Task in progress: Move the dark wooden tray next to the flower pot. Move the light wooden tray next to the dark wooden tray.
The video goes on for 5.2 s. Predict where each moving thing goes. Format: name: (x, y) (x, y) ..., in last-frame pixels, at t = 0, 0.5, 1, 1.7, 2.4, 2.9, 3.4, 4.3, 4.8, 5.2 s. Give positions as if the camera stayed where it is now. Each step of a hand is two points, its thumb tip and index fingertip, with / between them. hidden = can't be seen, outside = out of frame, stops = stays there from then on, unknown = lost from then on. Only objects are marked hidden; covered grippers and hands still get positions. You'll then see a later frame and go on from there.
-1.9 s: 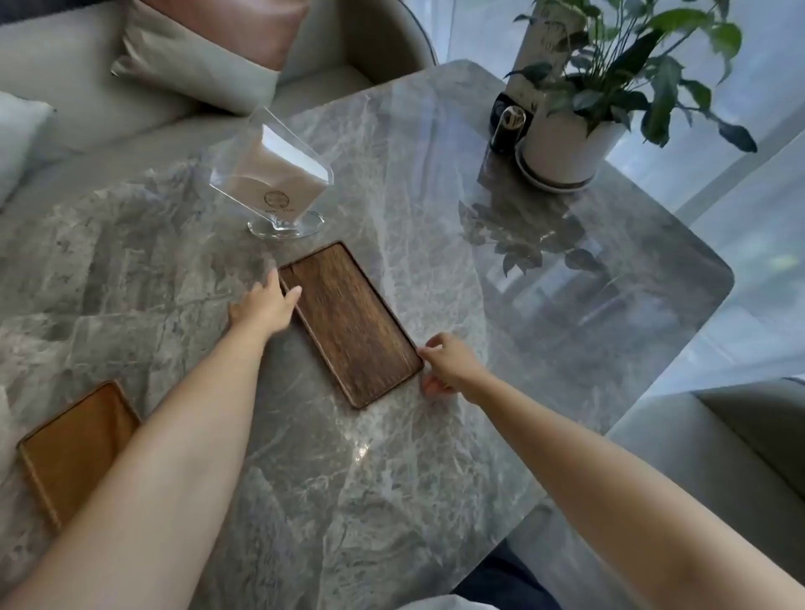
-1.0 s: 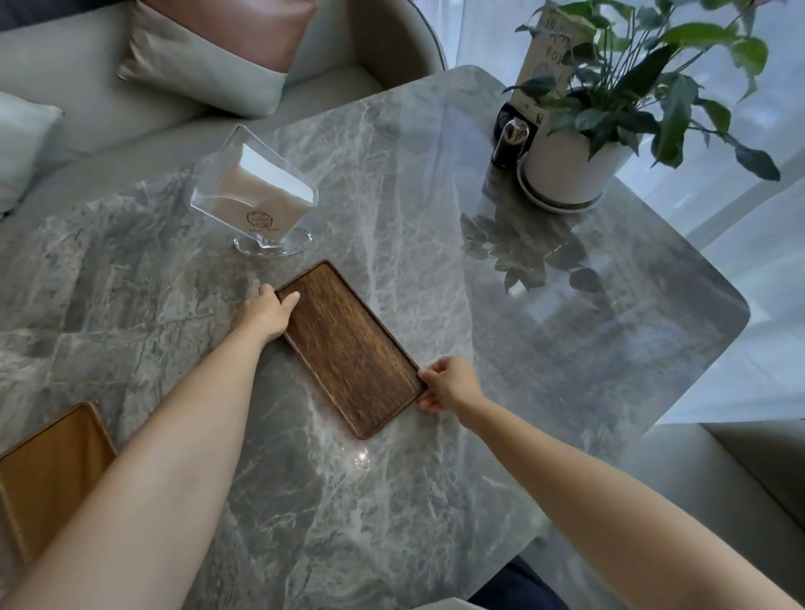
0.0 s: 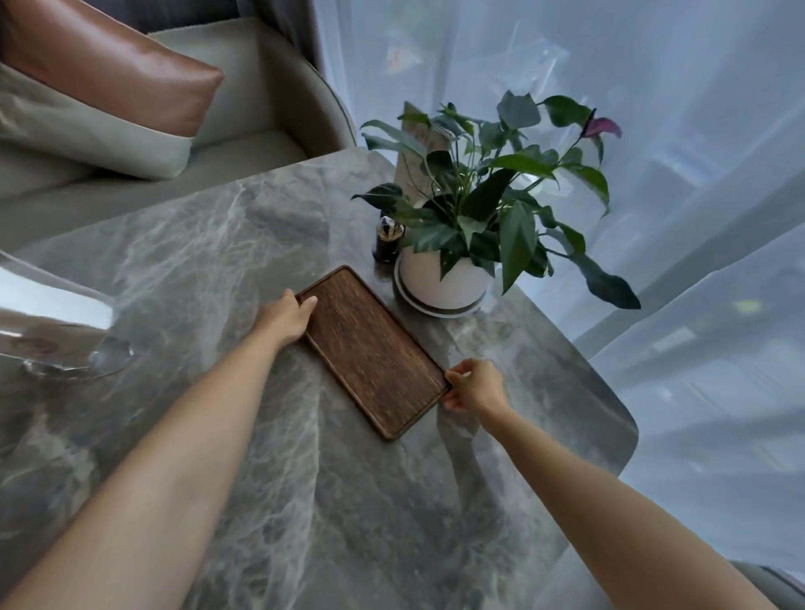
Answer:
dark wooden tray: (372, 352) (381, 328) stops
light wooden tray: outside outside outside outside outside outside outside outside (228, 462) (294, 385)
left hand: (311, 296)/(289, 304) (325, 273)/(305, 280) (319, 292)/(298, 282) (60, 411)/(18, 348) outside outside outside outside (144, 379)/(131, 381) (222, 317)/(202, 322)
right hand: (451, 373)/(447, 384) (453, 350)/(451, 358) (453, 344)/(463, 339) (154, 392)/(205, 310) outside outside outside outside (317, 480)/(317, 505) (367, 404)/(369, 419)

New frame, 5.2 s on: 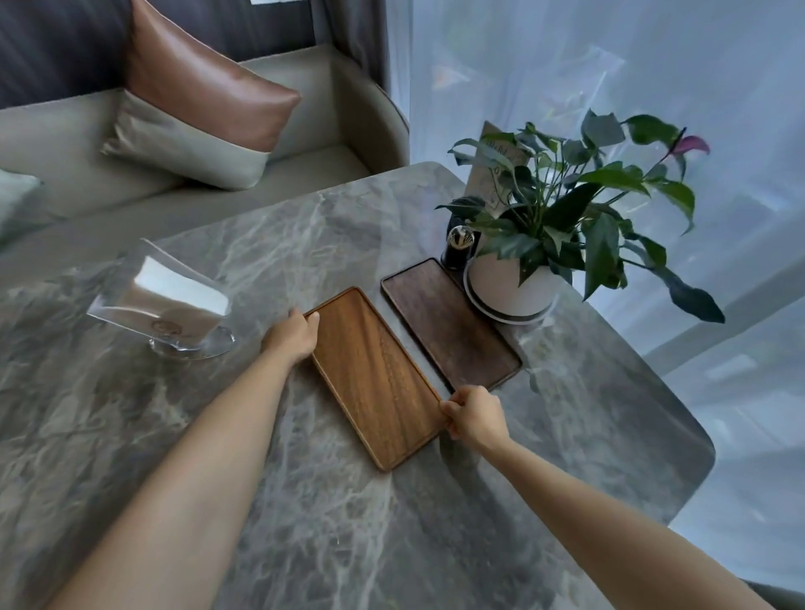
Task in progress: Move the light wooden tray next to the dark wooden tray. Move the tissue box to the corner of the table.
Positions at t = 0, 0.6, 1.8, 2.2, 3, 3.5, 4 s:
light wooden tray: (375, 377) (387, 366) stops
clear acrylic tissue box: (163, 306) (163, 306) (163, 306) (163, 306) (188, 334) (254, 414) (364, 503)
left hand: (311, 312)/(291, 316) (329, 305)/(307, 309) (143, 297)/(114, 267) (102, 307)/(72, 282) (136, 317)/(111, 311) (201, 402)/(176, 385) (309, 496)/(279, 463)
right hand: (441, 400)/(445, 414) (453, 386)/(460, 394) (253, 317)/(273, 254) (191, 323)/(203, 249) (208, 344)/(223, 293) (273, 436)/(293, 374) (389, 547)/(406, 468)

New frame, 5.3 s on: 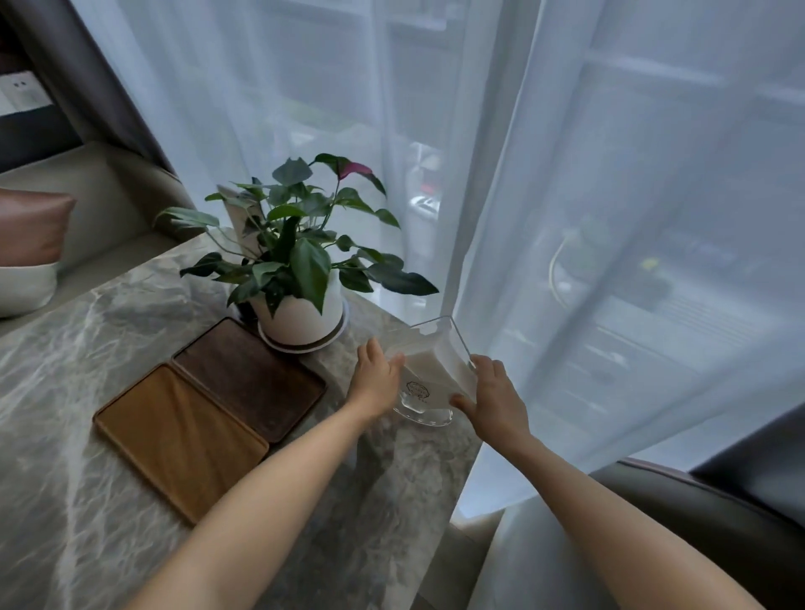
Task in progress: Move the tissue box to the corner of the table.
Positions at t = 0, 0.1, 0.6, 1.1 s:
clear acrylic tissue box: (429, 371) (436, 362) (448, 348) (449, 348)
left hand: (397, 353)/(375, 339) (408, 344)/(385, 330) (424, 328)/(405, 316) (418, 315)/(392, 296)
right hand: (452, 394)/(469, 357) (460, 385)/(479, 349) (470, 370)/(493, 336) (472, 365)/(509, 311)

